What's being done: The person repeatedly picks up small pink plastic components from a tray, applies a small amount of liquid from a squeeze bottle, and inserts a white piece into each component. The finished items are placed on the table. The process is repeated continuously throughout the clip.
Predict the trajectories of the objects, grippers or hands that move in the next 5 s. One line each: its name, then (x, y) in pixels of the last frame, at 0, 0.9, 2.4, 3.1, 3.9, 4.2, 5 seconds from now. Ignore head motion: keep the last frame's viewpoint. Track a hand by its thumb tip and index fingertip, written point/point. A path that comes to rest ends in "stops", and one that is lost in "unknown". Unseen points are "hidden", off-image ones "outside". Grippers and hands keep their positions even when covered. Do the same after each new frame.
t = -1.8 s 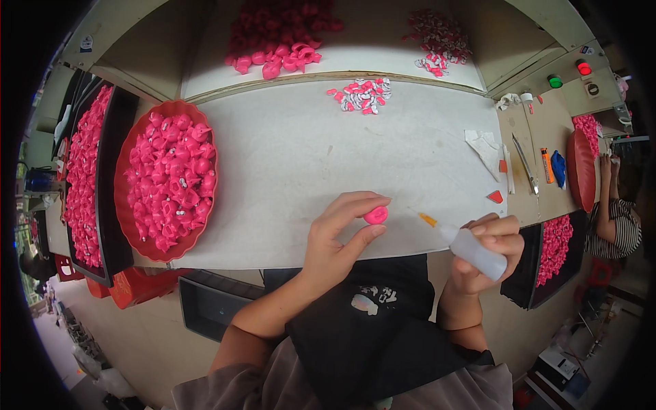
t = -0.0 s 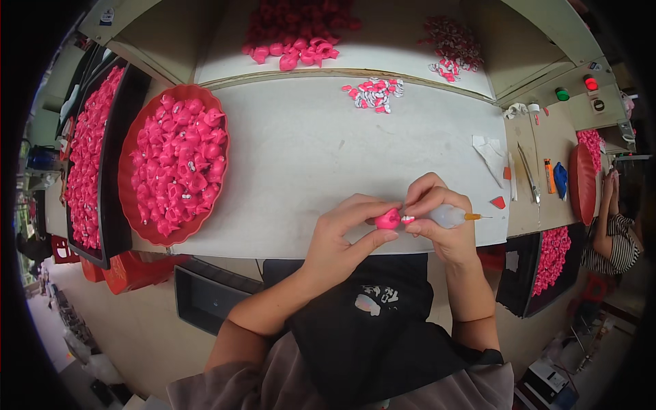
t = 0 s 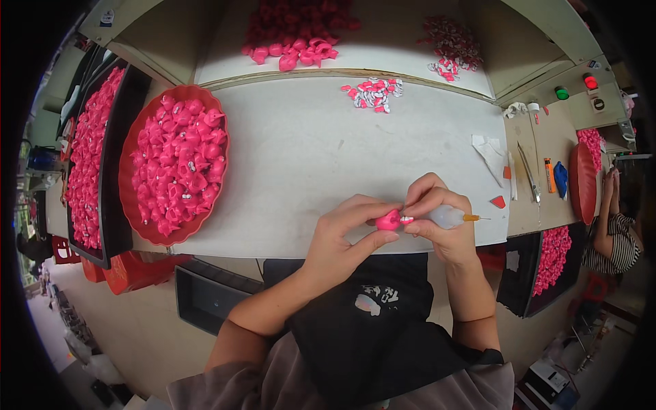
squeeze glue bottle with orange nozzle: (448, 216) (437, 245) (446, 258) (442, 253) (434, 242) (424, 246) (457, 217)
pink plastic toy head: (388, 220) (399, 229) (408, 247) (405, 242) (399, 220) (394, 220) hidden
small white and pink insert: (406, 218) hidden hidden hidden (402, 225) (395, 230) hidden
left hand: (391, 233)/(395, 209) (401, 237)/(413, 222) (410, 253)/(423, 236) (406, 247)/(419, 231) (392, 221)/(402, 200) (399, 237)/(401, 200) (272, 66)/(291, 28)
right hand: (404, 227)/(411, 215) (401, 241)/(403, 218) (409, 257)/(407, 236) (403, 255)/(404, 232) (392, 236)/(407, 208) (391, 231)/(406, 212) (428, 208)/(439, 196)

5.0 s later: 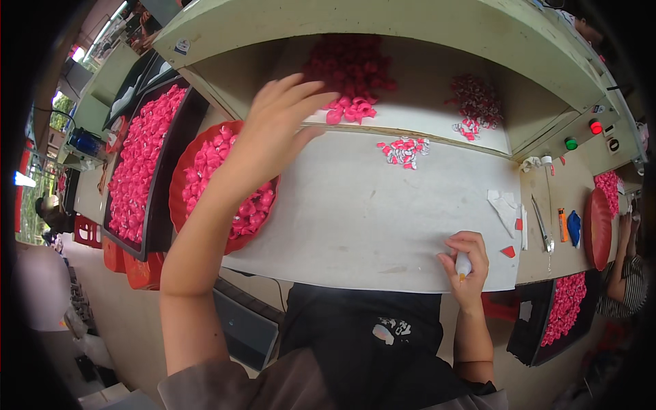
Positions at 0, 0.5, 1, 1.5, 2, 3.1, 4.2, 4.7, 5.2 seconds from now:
squeeze glue bottle with orange nozzle: (463, 264) (481, 267) (499, 280) (444, 313) (437, 318) (460, 175) (446, 268) (438, 282) (437, 305)
pink plastic toy head: hidden (401, 98) (394, 262) (392, 267) (392, 266) (363, 243) (396, 262) (403, 270) (408, 289)
left hand: (313, 126)/(330, 94) (407, 114)/(407, 99) (394, 276)/(403, 255) (392, 281)/(398, 261) (394, 279)/(400, 258) (364, 257)/(371, 237) (401, 274)/(404, 255) (405, 276)/(415, 263) (410, 296)/(421, 285)
right hand: (439, 256)/(449, 245) (469, 275)/(481, 252) (490, 289)/(510, 270) (413, 326)/(452, 306) (406, 329)/(444, 314) (449, 179)/(452, 164) (410, 263)/(410, 254) (405, 284)/(408, 264) (409, 299)/(407, 278)

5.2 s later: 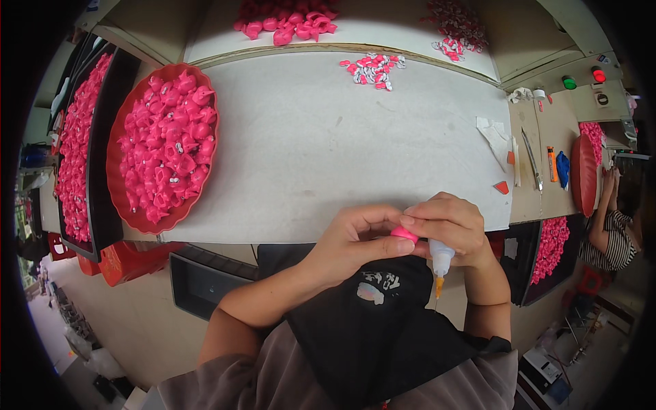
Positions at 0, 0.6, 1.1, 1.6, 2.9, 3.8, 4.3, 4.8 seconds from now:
squeeze glue bottle with orange nozzle: (441, 253) (433, 259) (429, 256) (429, 236) (462, 195) (507, 231) (451, 262) (447, 263)
pink plastic toy head: (404, 235) (399, 236) (395, 233) (390, 222) hidden hidden hidden hidden
pink plastic toy head: hidden hidden hidden hidden hidden (383, 189) (381, 205) (382, 203)
left hand: (408, 243)/(419, 229) (400, 243)/(411, 231) (396, 241)/(408, 226) (392, 236)/(399, 214) (289, 25)/(302, 3) (390, 206)/(397, 174) (384, 222)/(392, 192) (383, 217)/(392, 190)
right hand: (404, 246)/(403, 221) (397, 245)/(401, 221) (394, 243)/(394, 220) (387, 231)/(389, 211) (433, 188)/(451, 164) (498, 246)/(515, 219) (416, 277)/(460, 254) (413, 275)/(456, 254)

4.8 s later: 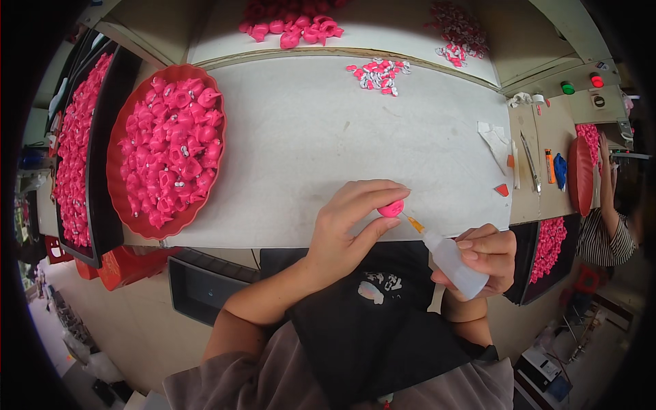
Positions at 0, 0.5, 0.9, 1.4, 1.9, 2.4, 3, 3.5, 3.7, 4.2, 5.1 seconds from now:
squeeze glue bottle with orange nozzle: (455, 264) (458, 263) (492, 210) (422, 66) (426, 71) (456, 107) (456, 216) (452, 244) (451, 244) (449, 259) (429, 250)
pink plastic toy head: (391, 207) (396, 210) (372, 189) (355, 184) (371, 182) (377, 188) (404, 210) (412, 227) (416, 229) (417, 239) (396, 233)
small white and pink insert: hidden hidden hidden hidden hidden (418, 103) (412, 207) hidden hidden hidden hidden
left hand: (392, 220)/(401, 195) (398, 225)/(408, 199) (376, 207)/(383, 177) (361, 200)/(366, 171) (375, 199)/(382, 172) (381, 204)/(386, 179) (409, 225)/(414, 201) (412, 234)/(423, 217) (418, 236)/(429, 221) (420, 243)/(430, 237) (398, 238)/(413, 227)
right hand: (423, 276)/(464, 256) (421, 275)/(465, 255) (465, 215)/(499, 196) (406, 66)/(416, 62) (410, 71)/(418, 63) (425, 105)/(424, 101) (415, 209)/(419, 201) (413, 240)/(421, 219) (415, 238)/(418, 215) (415, 250)/(419, 227) (413, 241)/(410, 220)

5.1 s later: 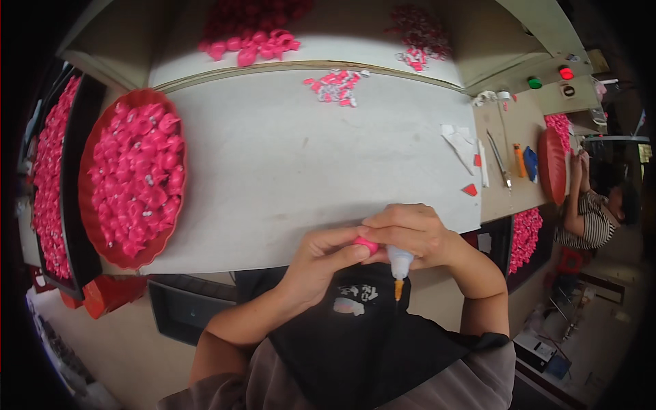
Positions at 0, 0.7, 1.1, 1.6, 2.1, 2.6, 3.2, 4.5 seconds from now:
squeeze glue bottle with orange nozzle: (400, 259) (416, 254) (400, 247) (540, 329) (557, 344) (480, 235) (484, 227) (435, 270)
pink plastic toy head: (366, 245) (379, 240) (364, 227) hidden hidden hidden hidden hidden
pink plastic toy head: hidden hidden hidden hidden hidden hidden (360, 196) (365, 218)
left hand: (368, 250)/(383, 237) (384, 249)/(393, 233) (373, 232)/(388, 224) (127, 194)/(105, 169) (298, 46)/(301, 31) (308, 47)/(317, 39) (361, 199)/(367, 175) (369, 234)/(377, 205)
right hand: (384, 251)/(378, 231) (377, 252)/(379, 228) (367, 242)/(366, 215) (504, 353)/(508, 350) (532, 376)/(534, 380) (473, 246)/(473, 210) (479, 241)/(486, 208) (398, 289)/(441, 260)

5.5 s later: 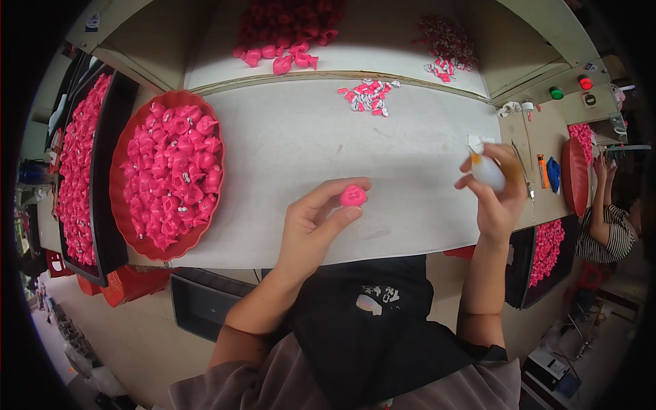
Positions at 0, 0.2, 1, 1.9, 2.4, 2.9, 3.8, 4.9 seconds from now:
squeeze glue bottle with orange nozzle: (488, 172) (434, 114) (454, 174) (456, 245) (444, 257) (443, 265) (407, 255) (434, 238)
pink plastic toy head: (354, 196) (347, 199) (374, 209) (404, 237) (412, 246) (409, 252) (382, 245) (396, 228)
small white and pink insert: hidden hidden (415, 171) (413, 233) hidden hidden hidden (401, 227)
left hand: (358, 212)/(363, 185) (352, 214)/(358, 186) (376, 223)/(381, 198) (409, 251)/(415, 228) (413, 252)/(423, 239) (411, 255)/(421, 249) (374, 244)/(383, 229) (391, 239)/(399, 216)
right hand: (468, 175)/(485, 159) (417, 119)/(419, 106) (419, 172)/(415, 163) (414, 243)/(421, 230) (408, 254)/(414, 232) (406, 263)/(408, 239) (388, 264)/(396, 247) (398, 244)/(407, 212)

